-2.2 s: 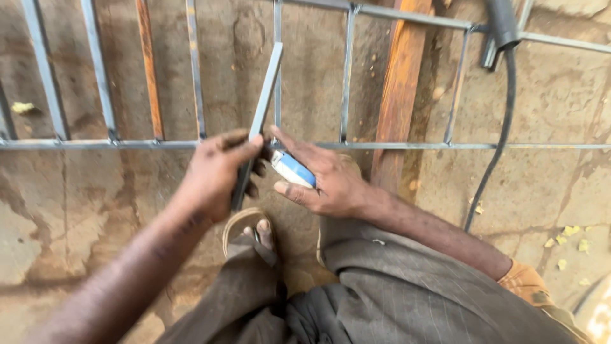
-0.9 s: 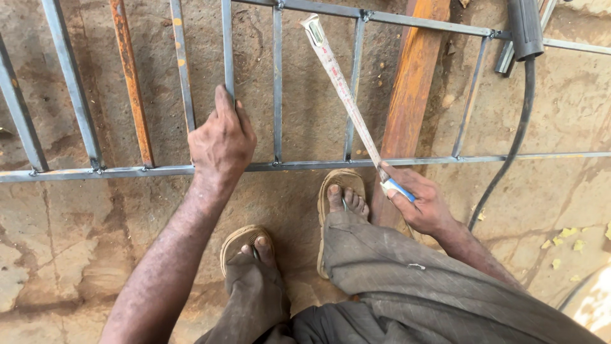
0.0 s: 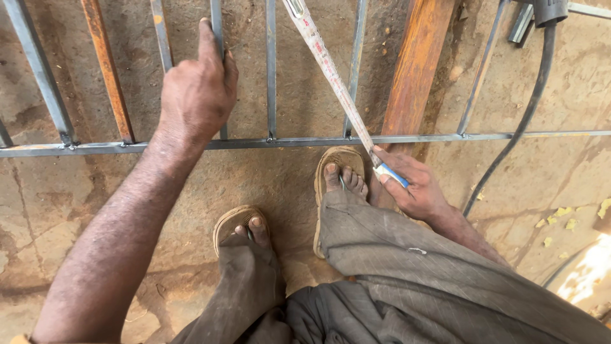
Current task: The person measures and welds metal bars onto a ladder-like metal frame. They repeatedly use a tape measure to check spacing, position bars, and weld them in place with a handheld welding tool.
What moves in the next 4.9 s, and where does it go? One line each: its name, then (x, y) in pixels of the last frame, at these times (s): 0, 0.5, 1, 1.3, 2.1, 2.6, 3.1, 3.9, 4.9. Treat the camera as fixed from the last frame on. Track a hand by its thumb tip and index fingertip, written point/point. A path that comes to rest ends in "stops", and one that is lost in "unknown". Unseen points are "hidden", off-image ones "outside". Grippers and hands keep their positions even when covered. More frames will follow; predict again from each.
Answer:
left hand: (227, 57)/(198, 25) (221, 66)/(190, 33) (221, 62)/(192, 34) (224, 60)/(196, 30) (222, 66)/(199, 36) (223, 70)/(209, 60) (227, 67)/(199, 26) (225, 65)/(196, 22) (225, 66)/(195, 23)
right hand: (384, 177)/(378, 152) (387, 171)/(382, 144) (382, 171)/(377, 144) (380, 171)/(374, 144) (377, 176)/(371, 150) (378, 177)/(370, 152) (377, 178)/(368, 155) stops

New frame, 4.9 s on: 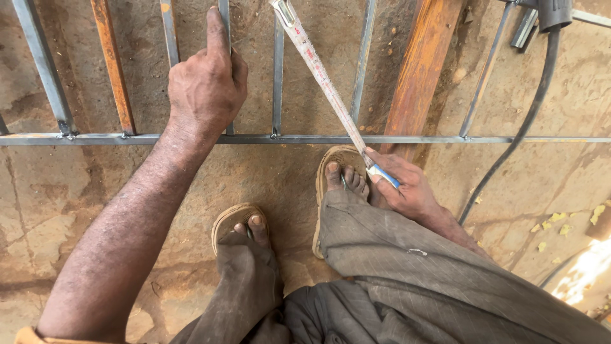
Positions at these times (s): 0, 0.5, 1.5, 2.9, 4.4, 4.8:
short grey square metal bar: (226, 46) (222, 42) (162, 214) (203, 45) (221, 53) (224, 51)
left hand: (234, 56)/(206, 9) (226, 51)/(201, 8) (151, 186)/(140, 183) (215, 61)/(197, 33) (233, 68)/(222, 51) (233, 67)/(220, 50)
right hand: (377, 178)/(369, 153) (377, 178)/(369, 151) (372, 167)/(369, 146) (374, 170)/(372, 144) (372, 170)/(368, 143) (371, 169)/(365, 142)

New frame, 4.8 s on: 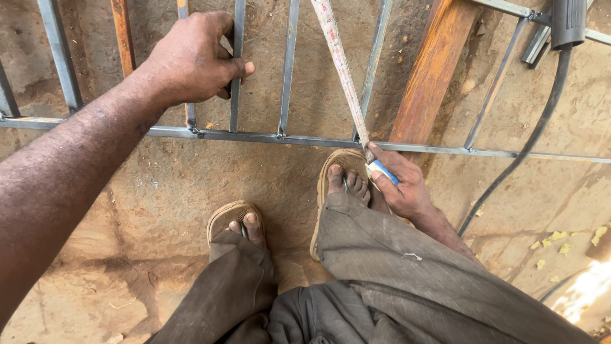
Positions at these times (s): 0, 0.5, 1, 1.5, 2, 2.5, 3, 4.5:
short grey square metal bar: (238, 48) (240, 35) (244, 41) (244, 41) (244, 49) (243, 49) (244, 48) (240, 52)
left hand: (246, 65)/(233, 47) (250, 66)/(238, 47) (259, 73)/(241, 48) (261, 70)/(242, 42) (255, 59)/(238, 40) (253, 56)/(235, 41) (256, 62)/(233, 38) (252, 57)/(233, 47)

